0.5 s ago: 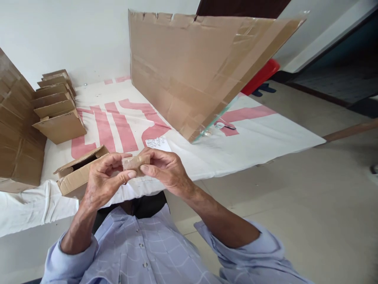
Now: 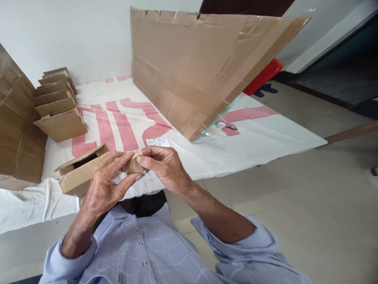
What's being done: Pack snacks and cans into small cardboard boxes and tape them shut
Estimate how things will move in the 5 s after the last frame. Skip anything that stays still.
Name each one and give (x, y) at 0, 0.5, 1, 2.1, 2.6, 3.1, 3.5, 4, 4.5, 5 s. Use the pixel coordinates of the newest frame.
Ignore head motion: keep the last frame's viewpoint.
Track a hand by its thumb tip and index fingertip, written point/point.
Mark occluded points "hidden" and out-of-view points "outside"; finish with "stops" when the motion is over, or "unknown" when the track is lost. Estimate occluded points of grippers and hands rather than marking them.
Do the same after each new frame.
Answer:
loop of brown tape: (135, 163) (132, 158) (135, 156) (187, 145) (187, 152) stops
small cardboard box: (81, 172) (81, 172) (81, 172) (81, 172) (84, 174) (84, 180) (83, 179) (82, 178) (82, 184) (74, 188)
left hand: (142, 177)/(138, 154) (136, 170)/(135, 147) (140, 172)/(139, 150) (62, 173)/(54, 167) (59, 180)/(61, 179) (62, 183)/(66, 182) (68, 182)/(68, 168) (69, 183)/(70, 169) (66, 190)/(70, 190) (56, 189)/(69, 193)
right hand: (135, 158)/(137, 164) (136, 167)/(133, 155) (132, 164)/(136, 162) (184, 140)/(191, 144) (193, 139)/(190, 142) (108, 172)/(104, 164) (111, 187)/(112, 191) (104, 177)/(106, 182) (101, 174)/(104, 175) (90, 181)/(91, 185)

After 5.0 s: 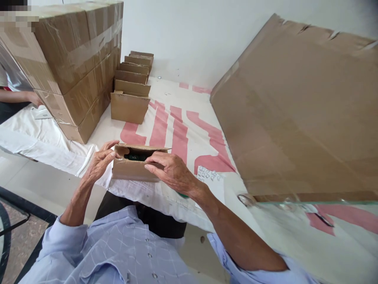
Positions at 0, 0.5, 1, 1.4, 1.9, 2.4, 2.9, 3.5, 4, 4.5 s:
small cardboard box: (137, 163) (135, 163) (143, 174) (147, 175) (148, 178) (147, 173) (144, 166) stops
green can: (136, 158) (136, 158) (140, 172) (144, 173) (144, 175) (144, 171) (142, 163) (138, 165) (134, 167) (136, 167)
left hand: (117, 153)/(119, 162) (120, 158)/(118, 156) (117, 164)/(118, 167) (117, 165)/(117, 163) (116, 168)/(117, 170) (120, 163)/(115, 163) (126, 164)/(129, 153) (107, 160)/(114, 151) (120, 183)/(113, 147) (120, 183)/(117, 150)
right hand: (147, 164)/(144, 168) (143, 159)/(142, 162) (138, 200)/(142, 203) (138, 201)/(141, 205) (138, 204)/(139, 209) (146, 188)/(144, 189) (149, 179)/(145, 177) (163, 160)/(160, 168) (145, 172)/(135, 160) (144, 173)/(136, 157)

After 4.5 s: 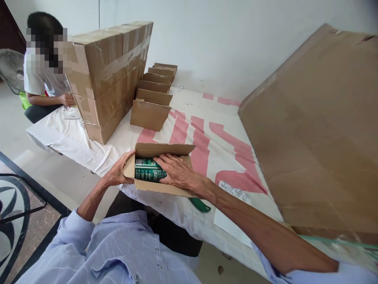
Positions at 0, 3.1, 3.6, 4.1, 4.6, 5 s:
small cardboard box: (158, 169) (165, 162) (163, 160) (188, 149) (186, 147) (190, 155)
green can: (151, 170) (188, 86) (142, 118) stops
small white sticker: hidden hidden hidden (153, 135) (164, 143) (182, 154)
left hand: (135, 182)/(136, 150) (166, 69)/(165, 72) (136, 107)/(136, 110) (139, 117)/(136, 114) (163, 168)/(160, 131) (169, 175)/(175, 141)
right hand: (159, 177)/(152, 160) (234, 99)/(209, 90) (182, 147)/(182, 150) (202, 143)/(199, 149) unknown

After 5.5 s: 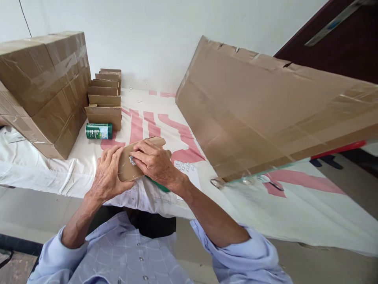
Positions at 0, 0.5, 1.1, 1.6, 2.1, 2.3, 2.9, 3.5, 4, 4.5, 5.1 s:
small cardboard box: (135, 159) (134, 160) (133, 154) (130, 149) (131, 148) (131, 148) (131, 150) (138, 160) (133, 161) stops
small white sticker: (132, 160) (133, 161) (212, 142) (204, 169) (189, 164) (187, 164) (187, 165) hidden hidden hidden hidden
small white sticker: hidden hidden (124, 154) (123, 148) (126, 147) (126, 147) (125, 149) (130, 161) stops
left hand: (131, 180)/(126, 149) (131, 181)/(126, 149) (125, 175)/(118, 143) (123, 168)/(118, 135) (126, 167)/(122, 134) (127, 168)/(121, 134) (125, 169)/(118, 135) (128, 180)/(125, 147) (128, 184)/(126, 150) stops
right hand: (133, 156)/(131, 160) (134, 155)/(132, 161) (214, 144)/(214, 146) (204, 171)/(202, 172) (193, 168)/(188, 169) (192, 168)/(187, 169) (190, 168)/(186, 167) (155, 155)/(147, 155) (135, 158)/(132, 164) stops

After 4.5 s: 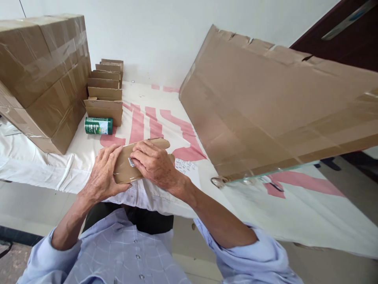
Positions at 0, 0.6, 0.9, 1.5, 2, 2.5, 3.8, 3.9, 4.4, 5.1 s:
small cardboard box: (133, 160) (134, 160) (135, 160) (134, 151) (139, 149) (137, 150) (134, 159) stops
small white sticker: (131, 162) (132, 161) (143, 156) (197, 167) (191, 167) (191, 167) hidden hidden hidden hidden
small white sticker: hidden hidden (131, 161) (128, 151) (133, 149) (131, 150) (131, 161) stops
left hand: (127, 182)/(126, 149) (128, 182)/(127, 148) (126, 181)/(127, 147) (125, 169)/(123, 137) (131, 169)/(129, 134) (129, 168)/(125, 134) (127, 180)/(126, 147) stops
right hand: (132, 156)/(130, 162) (134, 156)/(133, 164) (146, 152)/(144, 159) (198, 167)/(198, 167) (194, 169)/(190, 169) (192, 168)/(191, 166) (134, 157)/(131, 162) (135, 157)/(131, 162) (135, 156)/(132, 162) (137, 157)/(133, 160)

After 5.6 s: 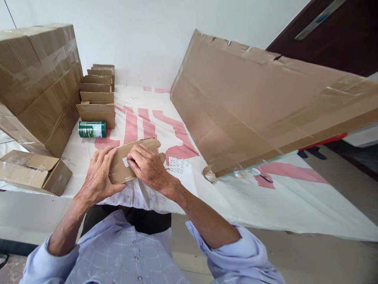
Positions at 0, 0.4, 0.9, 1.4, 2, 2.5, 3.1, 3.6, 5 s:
small cardboard box: (130, 160) (130, 160) (129, 156) (132, 152) (134, 151) (130, 152) (134, 158) (131, 160) (130, 162)
small white sticker: (126, 162) (126, 161) (187, 153) (192, 165) (188, 165) (188, 166) hidden hidden hidden
small white sticker: hidden hidden (121, 156) (126, 152) (128, 151) (124, 152) (124, 158) (126, 162) (125, 164)
left hand: (123, 182)/(121, 149) (122, 181)/(121, 150) (120, 174)/(115, 144) (128, 173)/(118, 137) (130, 172)/(121, 137) (123, 171)/(118, 139) (121, 178)/(118, 146) (121, 181)/(121, 149) (121, 183)/(120, 151)
right hand: (130, 158)/(128, 164) (131, 159)/(129, 166) (189, 152)/(188, 155) (193, 166)/(192, 167) (190, 166)/(187, 166) (188, 166)/(188, 164) (172, 153)/(168, 149) (129, 158)/(124, 158) (129, 158)/(125, 164)

